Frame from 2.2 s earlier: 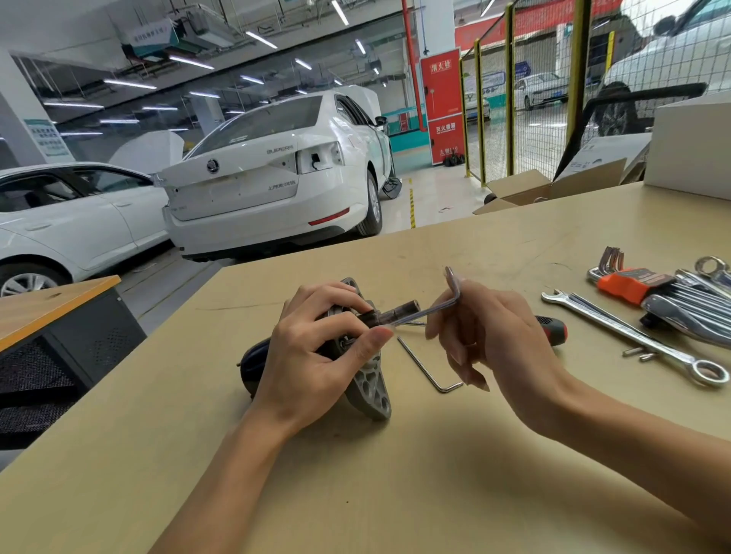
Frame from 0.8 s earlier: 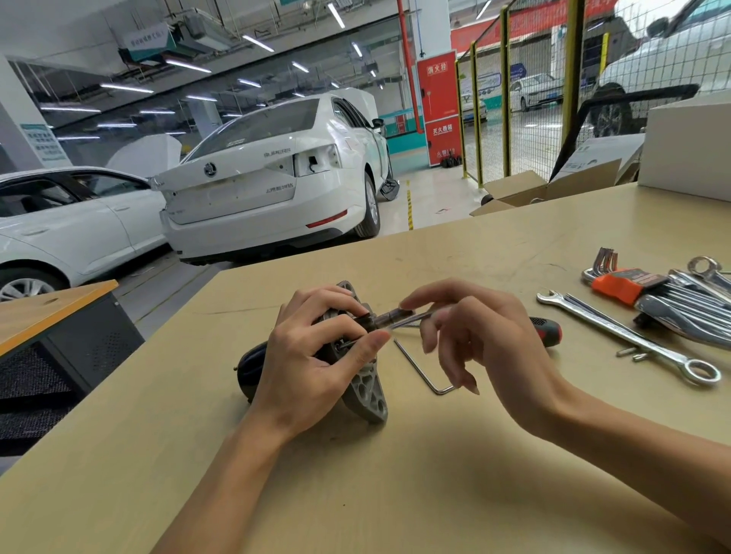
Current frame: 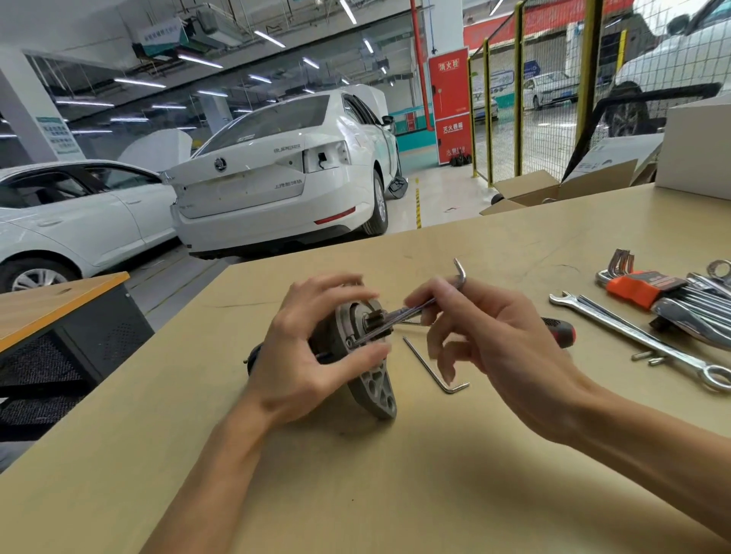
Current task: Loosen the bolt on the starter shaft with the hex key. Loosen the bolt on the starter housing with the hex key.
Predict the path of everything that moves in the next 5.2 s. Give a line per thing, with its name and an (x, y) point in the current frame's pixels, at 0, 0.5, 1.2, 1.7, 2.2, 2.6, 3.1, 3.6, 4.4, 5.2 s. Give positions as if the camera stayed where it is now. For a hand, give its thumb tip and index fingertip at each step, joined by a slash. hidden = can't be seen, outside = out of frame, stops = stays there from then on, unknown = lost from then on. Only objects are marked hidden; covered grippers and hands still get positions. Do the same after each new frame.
starter motor: (331, 348) (332, 345) (336, 345) (335, 345) (335, 343) (334, 350) (324, 385) (317, 367) (319, 359) (307, 340)
long silver hex key: (415, 310) (407, 312) (403, 315) (435, 295) (484, 327) (512, 378) (434, 293) (443, 291) (415, 303) (411, 337)
long silver bolt: hidden hidden hidden (374, 330) (451, 371) (438, 365) stops
left hand: (384, 347)/(382, 305) (330, 353)/(333, 300) (342, 348)/(333, 307) (324, 322)/(329, 299) (358, 270)/(362, 310) (358, 280)/(367, 316) (363, 312)/(370, 321) (310, 268)/(272, 322) (308, 262)/(283, 317) (360, 311)/(346, 283)
right hand: (436, 286)/(404, 311) (395, 323)/(407, 352) (363, 332)/(374, 343) (391, 305)/(390, 322) (451, 348)/(481, 354) (418, 276)/(412, 323) (415, 286)/(416, 336) (489, 229)/(445, 265) (450, 267)/(413, 295) (425, 316)/(439, 361)

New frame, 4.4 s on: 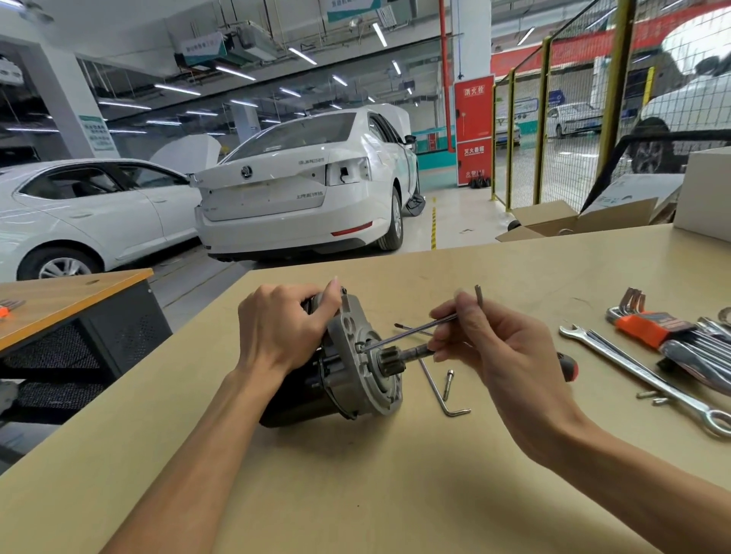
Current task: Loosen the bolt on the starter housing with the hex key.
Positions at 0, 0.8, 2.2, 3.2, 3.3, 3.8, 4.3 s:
starter motor: (337, 369) (328, 350) stops
long silver hex key: (432, 324) (424, 355) (437, 352) (438, 346) (438, 342) (436, 340) (431, 347)
left hand: (335, 278)/(308, 327) (378, 328)/(368, 300) (406, 344)/(380, 350) (408, 342)/(384, 349) (407, 341)/(383, 350) (405, 338)/(382, 348) (412, 342)/(385, 350)
right hand: (467, 295)/(430, 318) (439, 337)/(449, 381) (450, 332)/(489, 370) (468, 349)/(449, 369) (462, 339)/(439, 352) (451, 324)/(488, 367) (449, 329)/(456, 368)

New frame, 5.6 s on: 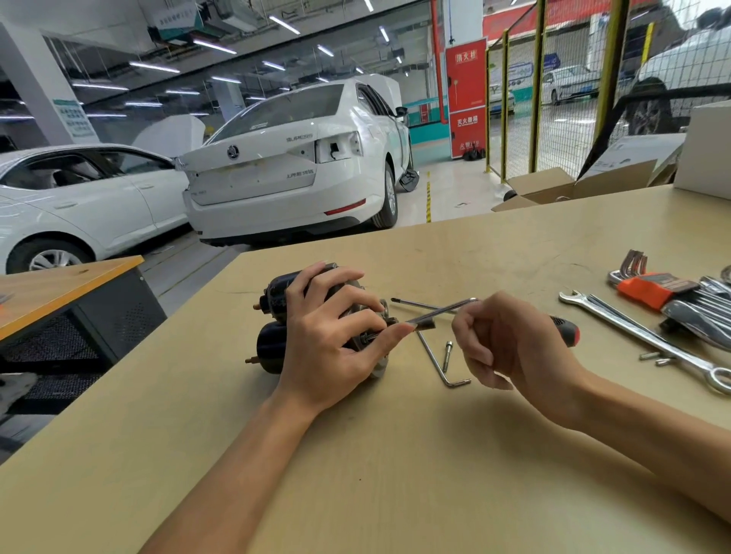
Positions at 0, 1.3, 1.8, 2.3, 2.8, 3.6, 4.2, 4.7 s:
long silver hex key: (437, 312) (433, 317) (434, 322) (440, 328) (439, 315) (435, 326) (441, 333) (442, 332)
left hand: (404, 311)/(380, 325) (409, 319)/(388, 319) (408, 320)/(382, 324) (410, 324)/(378, 327) (407, 317)/(380, 325) (410, 320)/(380, 326) stops
right hand: (467, 310)/(467, 349) (455, 303)/(443, 331) (458, 299)/(456, 336) (468, 346)/(473, 357) (469, 312)/(471, 345) (456, 302)/(473, 341) (471, 299)/(486, 349) (470, 308)/(488, 347)

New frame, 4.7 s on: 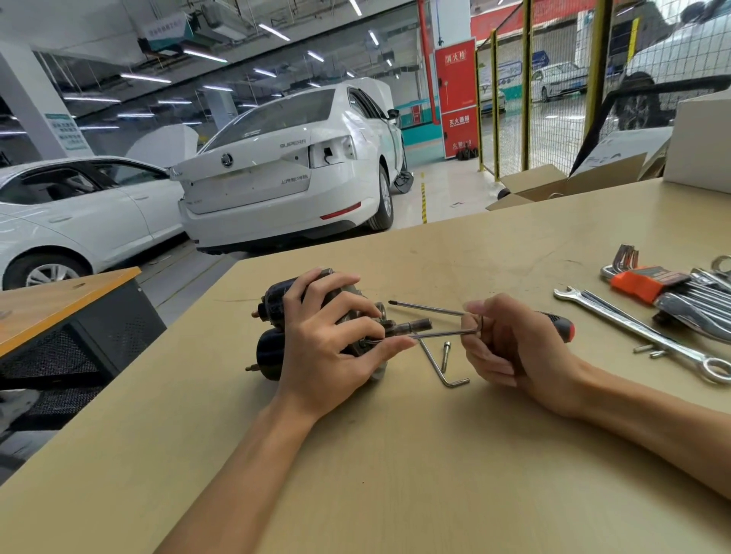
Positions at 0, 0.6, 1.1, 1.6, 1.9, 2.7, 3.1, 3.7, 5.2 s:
long silver hex key: (439, 334) (435, 321) (435, 317) (428, 321) (431, 323) (434, 327) (435, 332) (435, 324) (429, 319)
right hand: (465, 308)/(484, 346) (468, 331)/(453, 347) (464, 283)/(468, 346) (455, 300)/(455, 335) (456, 284)/(466, 347) (463, 294)/(477, 362) (468, 316)/(484, 361) (458, 325)/(444, 342) (449, 296)/(445, 331)

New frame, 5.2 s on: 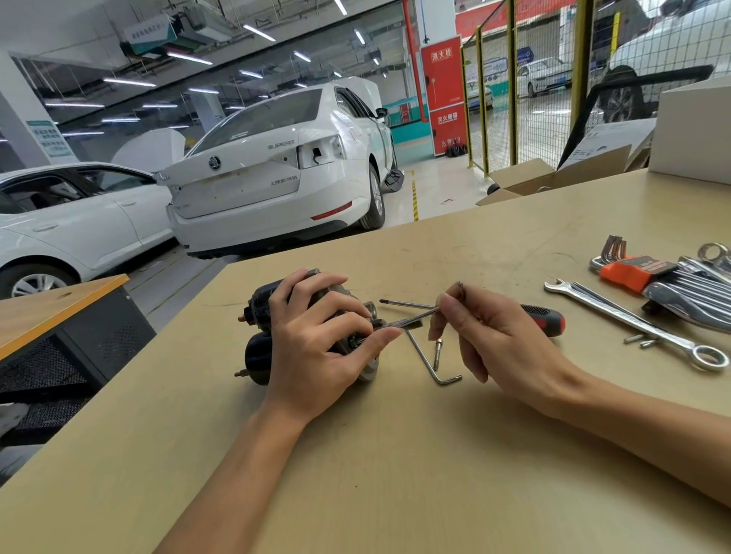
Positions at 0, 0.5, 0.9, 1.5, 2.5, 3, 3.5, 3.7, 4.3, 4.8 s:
right hand: (439, 292)/(435, 328) (461, 298)/(465, 347) (465, 325)/(456, 344) (452, 309)/(462, 341) (436, 296)/(454, 337) (447, 284)/(441, 332) (452, 299)/(447, 334) (461, 317)/(444, 337) (456, 310)/(447, 336) (443, 306)/(471, 338)

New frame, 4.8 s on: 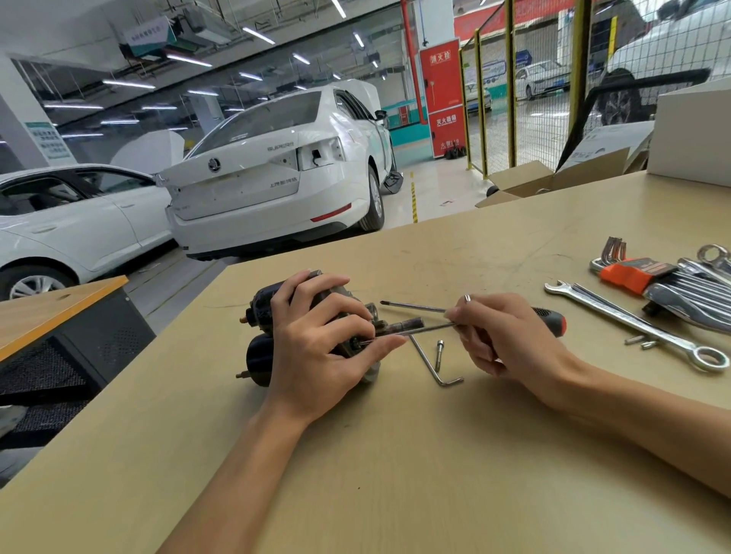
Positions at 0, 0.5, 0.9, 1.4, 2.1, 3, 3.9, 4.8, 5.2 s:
long silver hex key: (427, 329) (430, 322) (432, 321) (429, 315) (428, 309) (425, 323) (429, 319) (427, 316) (432, 314)
right hand: (445, 307)/(473, 340) (457, 278)/(456, 351) (458, 291)/(458, 343) (460, 321)/(439, 339) (448, 293)/(469, 354) (439, 286)/(464, 337) (456, 277)/(451, 332) (469, 307)/(438, 327) (455, 277)/(458, 337)

